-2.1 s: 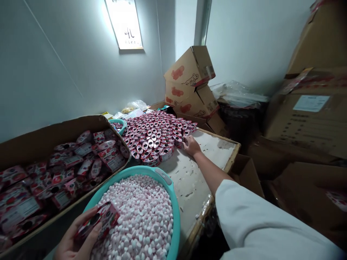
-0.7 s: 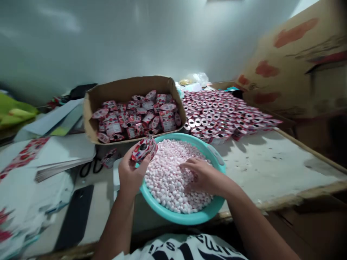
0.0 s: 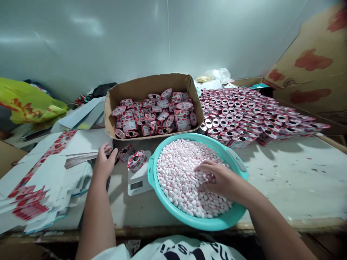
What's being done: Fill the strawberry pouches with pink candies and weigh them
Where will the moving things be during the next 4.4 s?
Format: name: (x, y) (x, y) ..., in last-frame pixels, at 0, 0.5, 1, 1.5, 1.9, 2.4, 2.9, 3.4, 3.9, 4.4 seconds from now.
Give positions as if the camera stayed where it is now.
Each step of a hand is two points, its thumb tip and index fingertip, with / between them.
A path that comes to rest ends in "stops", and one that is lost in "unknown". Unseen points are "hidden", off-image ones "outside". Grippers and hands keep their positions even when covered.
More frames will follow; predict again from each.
strawberry pouch: (125, 153) (116, 148) (151, 152) (173, 150) (173, 152) (174, 154) (182, 159) (182, 162) (179, 158) (176, 155)
left hand: (116, 149)/(109, 143) (120, 150)/(114, 144) (153, 157)/(146, 143) (174, 155)/(172, 144) (176, 157)/(172, 143) (176, 158)/(176, 145) (185, 167)/(187, 152) (183, 167)/(187, 155) (182, 163)/(183, 151) (181, 160)/(179, 149)
right hand: (199, 186)/(194, 173) (200, 184)/(194, 173) (200, 185)/(194, 173) (195, 200)/(183, 156) (198, 207)/(184, 168) (196, 185)/(187, 165) (200, 165)/(196, 157) (191, 167)/(187, 160) (186, 156)/(179, 153) (197, 171)/(194, 155)

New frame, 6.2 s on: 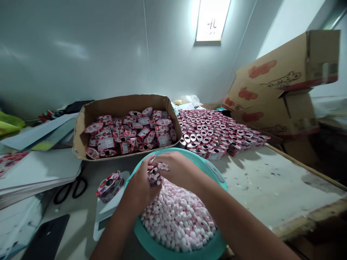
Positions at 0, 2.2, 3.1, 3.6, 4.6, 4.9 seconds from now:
left hand: (158, 178)/(154, 157) (158, 173)/(155, 175) (161, 176)/(160, 163) stops

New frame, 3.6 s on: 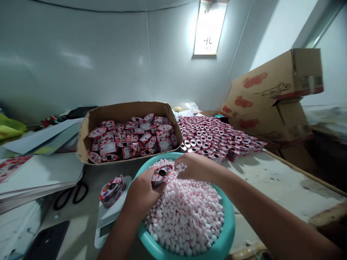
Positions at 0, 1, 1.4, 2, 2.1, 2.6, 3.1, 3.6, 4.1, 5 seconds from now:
right hand: (180, 178)/(176, 174) (176, 178)/(166, 176) (182, 179)/(164, 176) (188, 189)/(174, 176) (190, 204)/(173, 184) (191, 202)/(180, 196) (168, 171)/(166, 171) (165, 170)/(156, 168) (167, 169)/(163, 170) (163, 157)/(179, 165)

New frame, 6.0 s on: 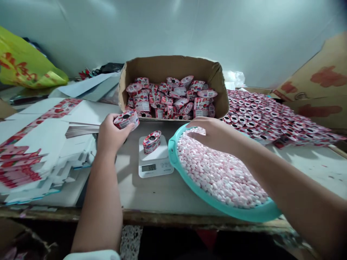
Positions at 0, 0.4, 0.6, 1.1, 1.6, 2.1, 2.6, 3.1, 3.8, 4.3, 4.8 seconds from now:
strawberry pouch: (152, 142) (152, 142) (149, 143) (200, 122) (200, 123) (197, 118) (199, 118) (198, 119) (196, 120) (199, 116) (195, 119)
strawberry pouch: (126, 120) (133, 125) (134, 124) (149, 134) (151, 138) (150, 136) (149, 135) (150, 135) (151, 138) stops
left hand: (133, 125)/(122, 118) (137, 129)/(129, 121) (137, 129)/(130, 121) (152, 140)/(145, 131) (155, 143)/(148, 135) (156, 142)/(148, 133) (156, 141)/(146, 132) (156, 141)/(148, 127) (156, 144)/(153, 135) stops
right hand: (189, 136)/(184, 131) (151, 147)/(142, 139) (149, 145)/(145, 141) (199, 116)/(206, 115) (203, 116)/(210, 117) (203, 113)/(211, 118) (198, 117)/(210, 118) (200, 117)/(202, 109) (200, 118)/(197, 108) (200, 117)/(201, 111) (201, 116)/(202, 116)

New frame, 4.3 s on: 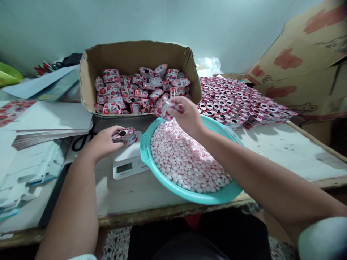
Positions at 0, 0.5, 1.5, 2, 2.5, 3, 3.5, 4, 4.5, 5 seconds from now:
strawberry pouch: (169, 108) (166, 112) (190, 129) (189, 122) stops
left hand: (128, 143)/(127, 133) (129, 143)/(128, 133) (114, 129)/(112, 132) (111, 128)/(110, 132) (112, 129)/(112, 132) (110, 128)/(109, 132) (106, 128)/(111, 130) (101, 127)/(103, 128) (106, 128)/(108, 129) (103, 126)/(105, 129)
right hand: (170, 108)/(170, 103) (171, 107)/(174, 108) (180, 121)/(179, 119) (163, 157)/(153, 148) (168, 149)/(167, 151) (158, 133)/(156, 134) (121, 132)/(119, 133) (123, 134)/(118, 134) (120, 131)/(119, 130) (146, 134)/(149, 135)

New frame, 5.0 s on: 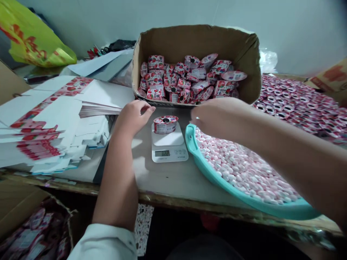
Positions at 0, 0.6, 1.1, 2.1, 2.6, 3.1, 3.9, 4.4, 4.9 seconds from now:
left hand: (154, 107)/(152, 111) (159, 112)/(157, 114) (158, 112)/(156, 114) (159, 112)/(156, 115) (157, 111)/(155, 114) (149, 106)/(148, 108) (138, 111)/(138, 113) (140, 111)/(140, 113) (145, 113)/(144, 116)
right hand: (194, 123)/(197, 125) (212, 143)/(210, 144) (217, 130)/(214, 131) (219, 122)/(216, 124) (194, 120)/(192, 120) (169, 117)/(162, 118) (164, 114)/(149, 111) (216, 139)/(203, 141) (199, 117)/(197, 121)

